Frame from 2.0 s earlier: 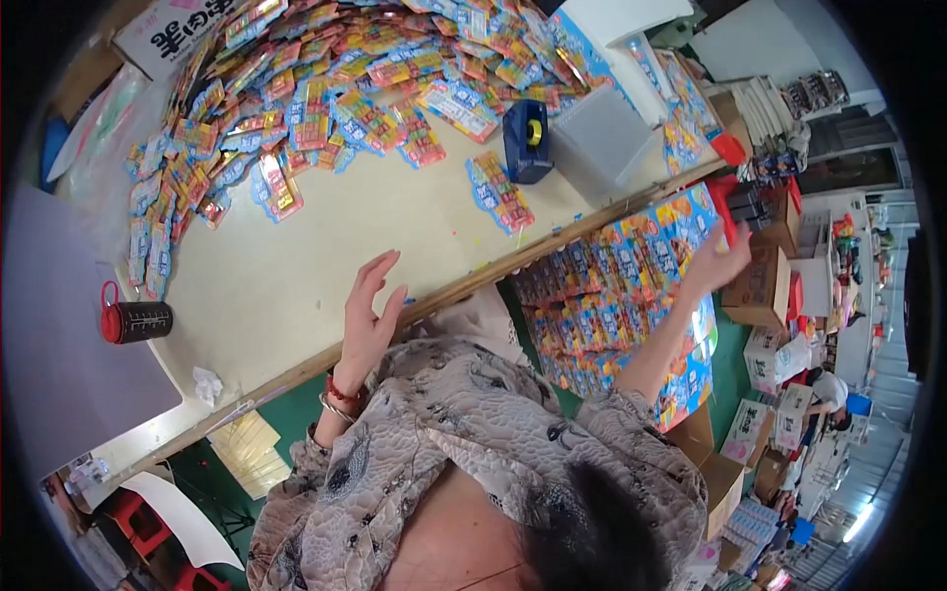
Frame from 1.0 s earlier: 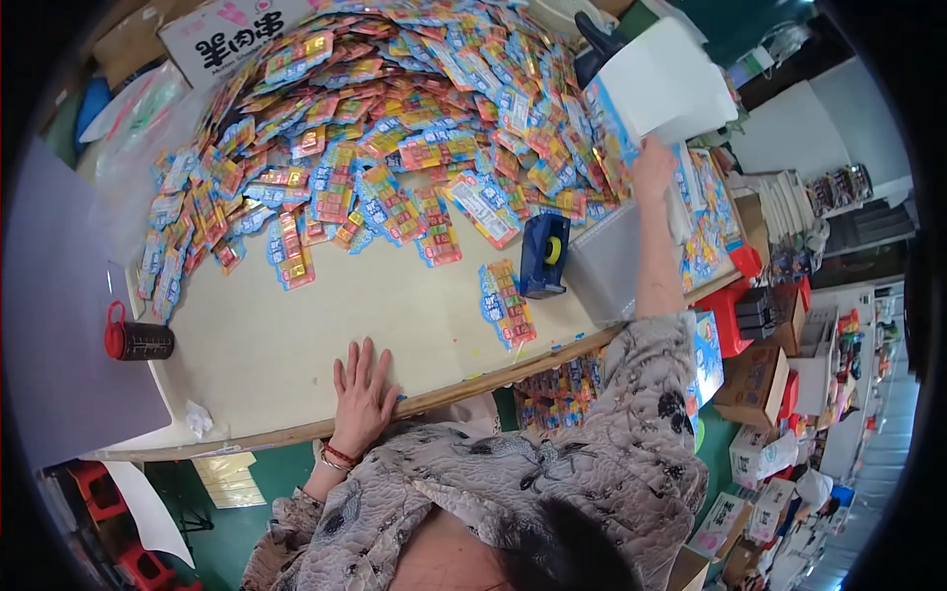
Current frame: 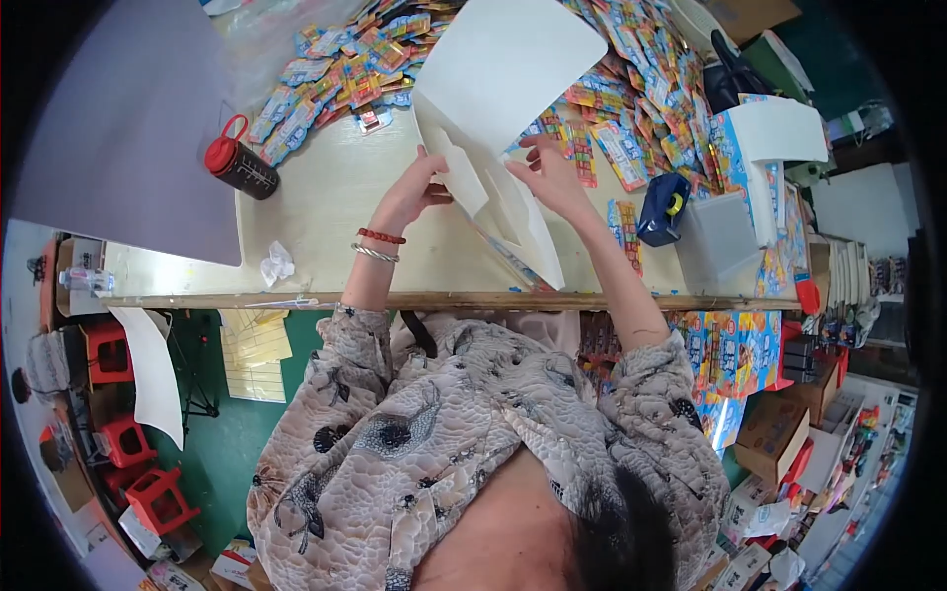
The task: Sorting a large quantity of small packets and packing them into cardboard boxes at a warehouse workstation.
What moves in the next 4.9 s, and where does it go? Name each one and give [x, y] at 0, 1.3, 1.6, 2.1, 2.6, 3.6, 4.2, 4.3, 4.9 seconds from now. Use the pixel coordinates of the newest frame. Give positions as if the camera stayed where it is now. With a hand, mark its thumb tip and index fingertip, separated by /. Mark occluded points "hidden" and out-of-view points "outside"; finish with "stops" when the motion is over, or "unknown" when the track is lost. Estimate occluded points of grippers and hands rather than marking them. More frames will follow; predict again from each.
white and blue cardboard display box: [485, 145] [472, 161] [467, 159] [469, 161] [468, 152] [374, 125] [375, 129] stops
clear ribbed plastic tray: [719, 239] [719, 239] [719, 239] [719, 239] [719, 239] [717, 234] [719, 231] [716, 231] [533, 57]
left hand: [448, 158]/[446, 149] [466, 240]/[447, 215] [459, 237]/[446, 218] [463, 241]/[453, 221] [456, 249]/[459, 207] [393, 222]/[387, 170] [395, 222]/[390, 169] [400, 220]/[391, 169] [395, 189]/[377, 150]
right hand: [511, 167]/[526, 145] [482, 171]/[475, 167] [472, 179]/[471, 175] [482, 182]/[483, 177] [456, 204]/[454, 200] [702, 246]/[707, 247] [712, 241]/[714, 238] [740, 246]/[746, 239] [656, 19]/[657, 6]

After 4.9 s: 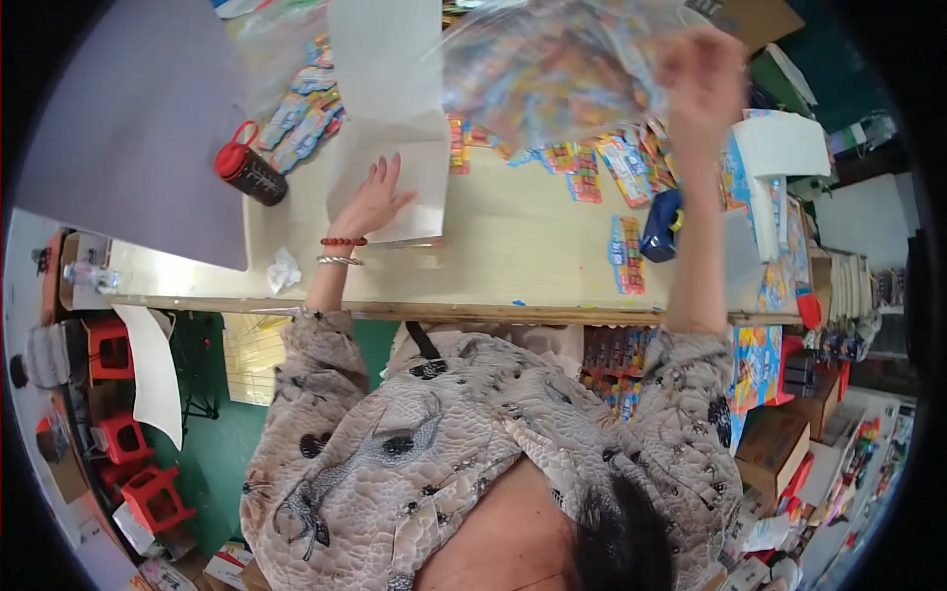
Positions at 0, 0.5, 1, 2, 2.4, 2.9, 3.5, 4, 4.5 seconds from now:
white and blue cardboard display box: [388, 140] [402, 137] [376, 138] [365, 151] [368, 149] [372, 140] [361, 157] stops
clear ribbed plastic tray: [555, 77] [421, 183] [386, 188] [385, 202] [388, 200] [386, 190] [378, 200] stops
stack of colorful candy packets: hidden hidden hidden hidden hidden [544, 90] [538, 156] stops
left hand: [408, 198]/[391, 158] [408, 183]/[405, 151] [415, 236]/[409, 204] [415, 272]/[407, 215] [418, 269]/[409, 213] [397, 214]/[390, 172] [491, 207]/[458, 195] [483, 151]/[465, 152] [519, 169]/[478, 139]
right hand: [676, 45]/[678, 31] [412, 126]/[401, 119] [518, 101]/[524, 91] [564, 72]/[544, 40] [561, 62]/[526, 33] [556, 135]/[516, 113] [542, 240]/[521, 193] [576, 141]/[608, 134] [559, 167]/[593, 158]

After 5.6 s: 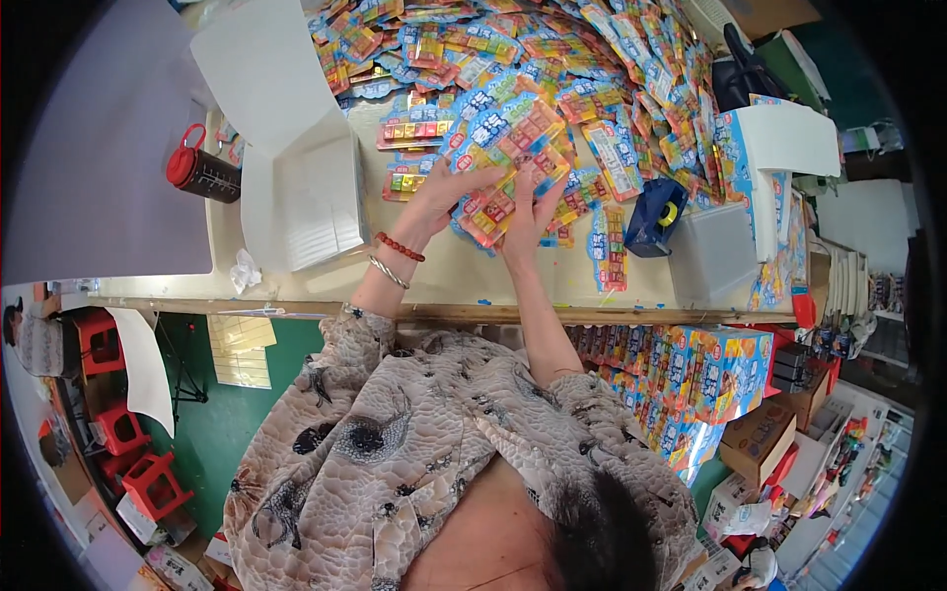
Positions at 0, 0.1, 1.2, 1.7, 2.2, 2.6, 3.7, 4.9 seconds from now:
stack of colorful candy packets: [503, 155] [495, 157] [489, 245] [495, 256] [459, 249] [465, 253] [467, 270] [466, 268]
left hand: [498, 172]/[490, 154] [495, 179]/[486, 154] [454, 278]/[461, 207] [445, 283]/[460, 235] [438, 284]/[417, 224] [453, 287]/[402, 197] [451, 295]/[412, 210] [455, 298]/[430, 220]
right hand: [527, 176]/[562, 157] [522, 178]/[564, 160] [526, 247]/[533, 203] [550, 274]/[556, 258] [488, 220]/[477, 193] [511, 233]/[490, 212] [524, 213]/[521, 211] [521, 260]/[504, 237]

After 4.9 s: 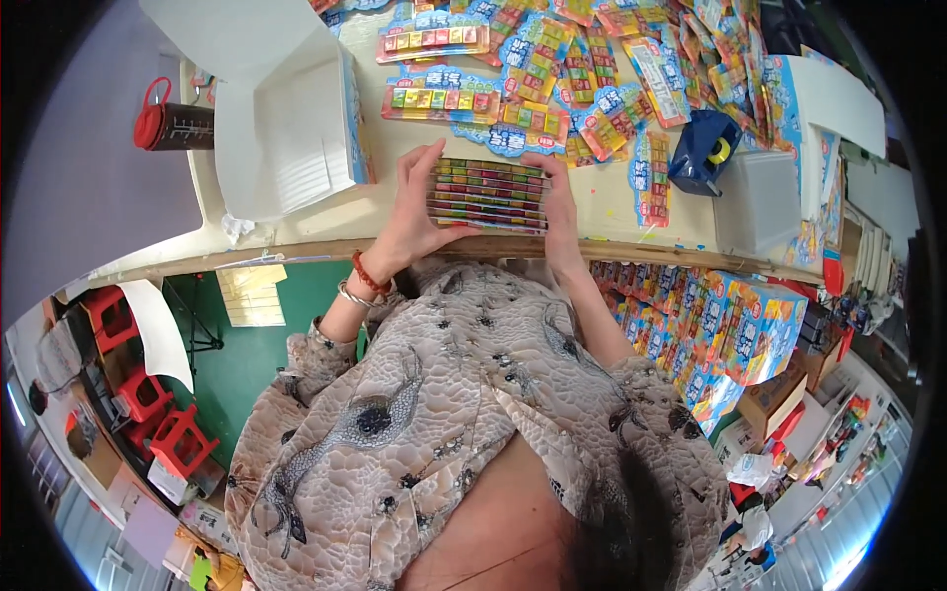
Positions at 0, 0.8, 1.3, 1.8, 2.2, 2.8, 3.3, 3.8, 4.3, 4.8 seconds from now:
colorful candy blister packet: [521, 127] [572, 80] [490, 159] hidden hidden hidden hidden hidden hidden hidden
colorful candy blister packet: [441, 96] [441, 96] [441, 96] [435, 112] [479, 110] [495, 138] hidden hidden hidden hidden
left hand: [474, 228]/[442, 141] [465, 232]/[443, 145] [474, 221]/[400, 121] [462, 225]/[445, 148] [469, 221]/[415, 124] [474, 229]/[420, 121] [458, 228]/[416, 129] unknown
right hand: [553, 187]/[530, 159] [602, 98]/[605, 67] [432, 147]/[461, 138] [463, 130]/[461, 83] [512, 124]/[511, 102] [590, 177]/[555, 120] [567, 174]/[553, 127] [546, 182]/[540, 139] [540, 179]/[542, 141] [542, 178]/[550, 168]

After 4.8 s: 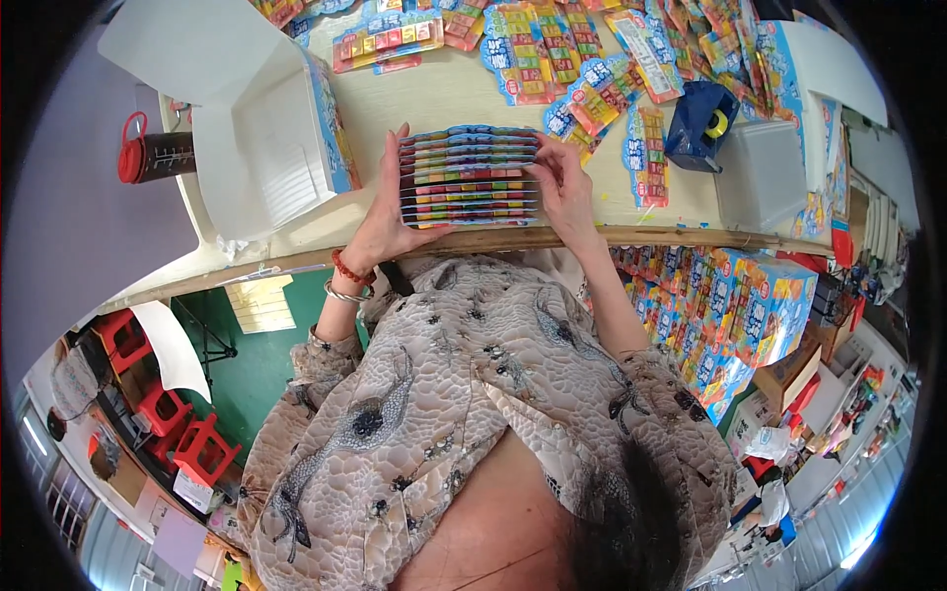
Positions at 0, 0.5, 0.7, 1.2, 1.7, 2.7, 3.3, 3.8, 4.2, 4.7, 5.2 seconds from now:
white and blue cardboard display box: [262, 115] [262, 115] [262, 115] [262, 115] [262, 115] [262, 115] [297, 90] [277, 59] [271, 76] [260, 83] [260, 83]
stack of colorful candy packets: [469, 177] [471, 174] [470, 177] [367, 194] [285, 139] [322, 154] [335, 146] [336, 113] [322, 126] [294, 141] [294, 141]
right hand: [533, 165]/[540, 153] [531, 164]/[546, 141] [524, 210]/[558, 112] [436, 213]/[424, 100] [347, 165]/[305, 71] [368, 148]/[361, 150] [357, 147]/[360, 129] [347, 53]/[359, 36] [523, 70]/[548, 37] [586, 94]/[634, 75] [604, 116]/[588, 59]

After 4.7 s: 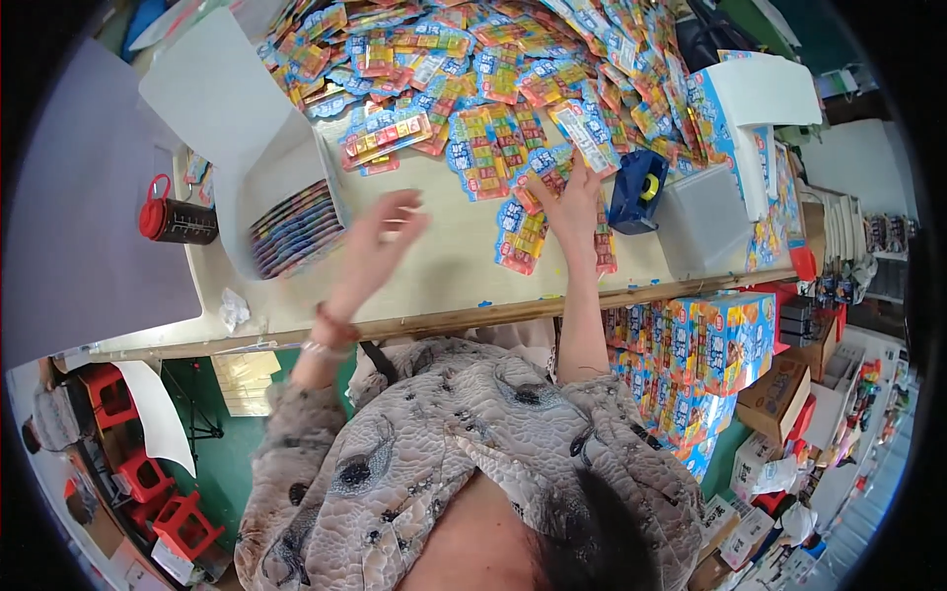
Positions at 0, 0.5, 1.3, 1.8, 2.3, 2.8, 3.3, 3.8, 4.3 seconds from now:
bunch of colorful candy packets: [493, 148] [499, 143] [488, 151] [498, 138] [488, 153] [477, 174] [444, 206] [484, 192] [489, 210]
colorful candy blister packet: [519, 236] [519, 236] [519, 236] [519, 236] [519, 236] [519, 236] [506, 253] [535, 221] [497, 162]
left hand: [422, 218]/[410, 189] [491, 157]/[434, 114] [475, 159]/[446, 139] [497, 166]/[462, 135] [489, 158]/[439, 130] [479, 179]/[444, 146] [458, 222]/[425, 172] [469, 228]/[473, 169] [456, 239]/[470, 191]
right hand: [534, 183]/[575, 159] [553, 201]/[535, 151] [530, 135]/[551, 131] [507, 147]/[531, 141] [510, 145]/[528, 128] [501, 160]/[516, 141] [532, 262]/[510, 209] [550, 229]/[554, 193] [527, 153]/[516, 141]

